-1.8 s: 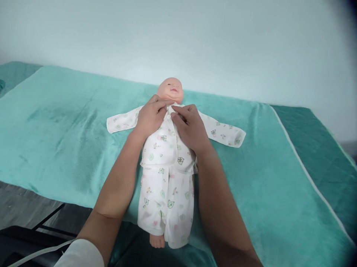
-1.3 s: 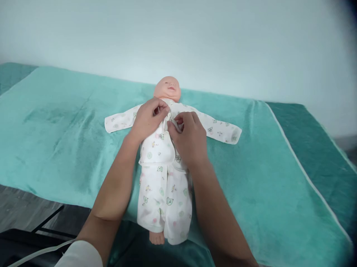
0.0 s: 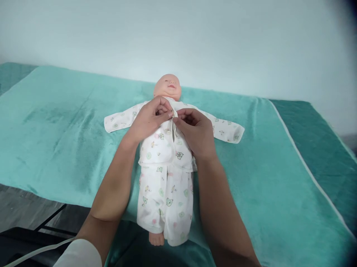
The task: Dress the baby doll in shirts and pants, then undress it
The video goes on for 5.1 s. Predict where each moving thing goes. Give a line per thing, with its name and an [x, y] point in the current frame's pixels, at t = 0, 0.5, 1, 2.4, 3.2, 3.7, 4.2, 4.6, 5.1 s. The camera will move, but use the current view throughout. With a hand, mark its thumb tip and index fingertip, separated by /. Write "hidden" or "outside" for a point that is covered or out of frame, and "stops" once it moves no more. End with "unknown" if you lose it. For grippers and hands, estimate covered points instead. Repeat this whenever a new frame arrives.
left hand: [173, 114]/[171, 113] [175, 116]/[172, 113] [169, 116]/[169, 112] [169, 117]/[171, 114] [161, 118]/[170, 122] [173, 135]/[171, 137] [174, 136]/[171, 137] [175, 138]/[171, 135] [174, 139]/[170, 135]
right hand: [173, 119]/[175, 115] [170, 122]/[172, 114] [169, 123]/[173, 113] [173, 118]/[175, 116] [177, 116]/[180, 125] [175, 143]/[181, 145] [175, 135]/[179, 141] [172, 135]/[178, 143] [171, 140]/[174, 138]

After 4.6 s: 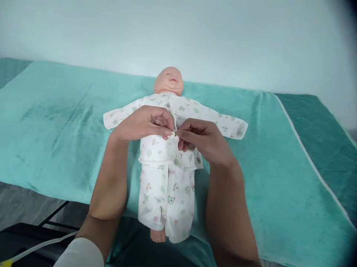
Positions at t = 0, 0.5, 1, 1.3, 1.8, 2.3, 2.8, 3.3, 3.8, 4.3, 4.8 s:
white printed baby shirt: [173, 128] [173, 129] [173, 127] [173, 128] [173, 128] [169, 134] [161, 137] [159, 145] [169, 128] stops
left hand: [176, 134]/[172, 131] [176, 135]/[171, 131] [175, 136]/[169, 131] [175, 135]/[169, 131] [170, 141]/[172, 138] [161, 127]/[159, 133] [141, 167]/[143, 159] [132, 163]/[134, 162] [109, 127]/[110, 113] [98, 123]/[98, 110] [113, 123]/[112, 111]
right hand: [174, 131]/[180, 140] [172, 136]/[176, 134] [166, 140]/[175, 135] [167, 142]/[176, 134] [171, 134]/[176, 131] [181, 127]/[185, 129] [160, 164]/[154, 161] [166, 174]/[158, 175] [231, 131]/[234, 126] [244, 127]/[241, 125] [216, 130]/[221, 117]

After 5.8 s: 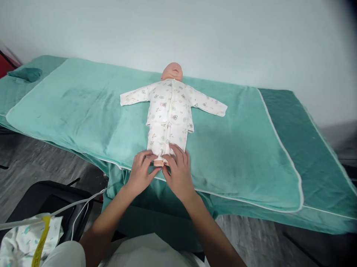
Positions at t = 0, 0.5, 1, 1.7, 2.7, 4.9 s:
baby doll: [170, 111] [170, 111] [170, 111] [170, 111] [171, 104] [171, 106]
white printed baby shirt: [170, 103] [170, 103] [170, 103] [170, 103] [175, 90] [170, 95]
white printed baby pants: [167, 141] [166, 141] [166, 142] [167, 144] [168, 133] [167, 134]
white diaper with teal prints: [31, 240] [31, 240] [31, 240] [31, 240] [31, 240] [91, 188]
left hand: [159, 165]/[158, 157] [151, 160]/[152, 159] [153, 164]/[155, 158] [151, 166]/[156, 161] [164, 101]/[160, 93] [93, 197]/[82, 195]
right hand: [167, 163]/[162, 158] [161, 166]/[159, 168] [175, 164]/[176, 165] [180, 170]/[180, 167] [187, 102]/[186, 99] [160, 192]/[157, 172]

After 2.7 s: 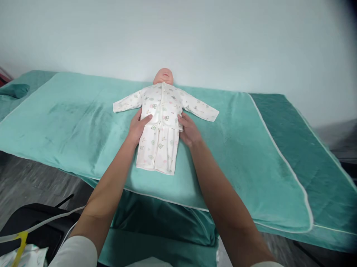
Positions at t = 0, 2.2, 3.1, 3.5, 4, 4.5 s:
white printed baby shirt: [162, 105] [153, 113] [153, 113] [153, 113] [163, 107] [162, 105]
white diaper with teal prints: [25, 257] [74, 218] [216, 150] [236, 157] [252, 159] [252, 159]
left hand: [152, 116]/[148, 107] [78, 226]/[67, 224] [120, 210]/[124, 194] [120, 171]/[126, 167] [158, 89]/[165, 82] [158, 91]/[165, 85]
right hand: [176, 116]/[175, 112] [148, 224]/[145, 198] [219, 161]/[239, 146] [227, 154]/[249, 146] [171, 90]/[170, 86] [167, 89]/[164, 85]

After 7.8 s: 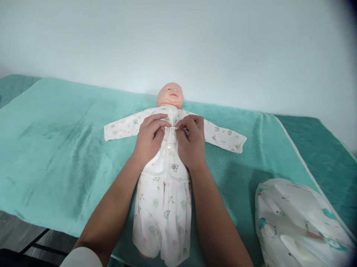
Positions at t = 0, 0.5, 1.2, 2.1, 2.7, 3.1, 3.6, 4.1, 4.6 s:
white printed baby shirt: [170, 142] [168, 141] [168, 142] [171, 142] [168, 150] [167, 150] [168, 141] [164, 141] [200, 151]
left hand: [162, 127]/[172, 127] [161, 129]/[170, 133] [161, 128]/[171, 130] [171, 147]/[169, 148] [168, 146]/[169, 148] [169, 146]/[169, 149] [174, 148]/[172, 138] [155, 131]/[158, 126] [129, 125]/[135, 115]
right hand: [182, 130]/[176, 129] [181, 130]/[176, 129] [180, 127]/[180, 124] [187, 125]/[189, 122] [171, 144]/[166, 134] [170, 147]/[165, 136] [185, 124]/[182, 131] [178, 133]/[176, 124] [207, 130]/[204, 123]

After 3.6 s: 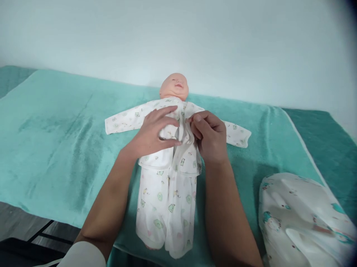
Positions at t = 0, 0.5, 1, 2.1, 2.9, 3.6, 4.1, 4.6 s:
baby doll: [170, 148] [170, 148] [170, 148] [169, 148] [183, 142] [175, 146] stops
white printed baby shirt: [172, 134] [168, 134] [205, 144] [210, 129] [149, 140] [141, 141] [139, 142] [205, 137]
left hand: [179, 141]/[177, 132] [158, 124]/[162, 119] [130, 119]/[137, 108] [133, 116]/[138, 107] [130, 121]/[134, 113] [131, 119]/[133, 110] [129, 120]/[131, 110] [164, 119]/[170, 109]
right hand: [192, 116]/[187, 124] [183, 126]/[181, 117] [213, 123]/[209, 116] [142, 115]/[144, 113] [166, 105]/[162, 107] [146, 112]/[144, 112] [202, 120]/[198, 110] [210, 123]/[209, 111]

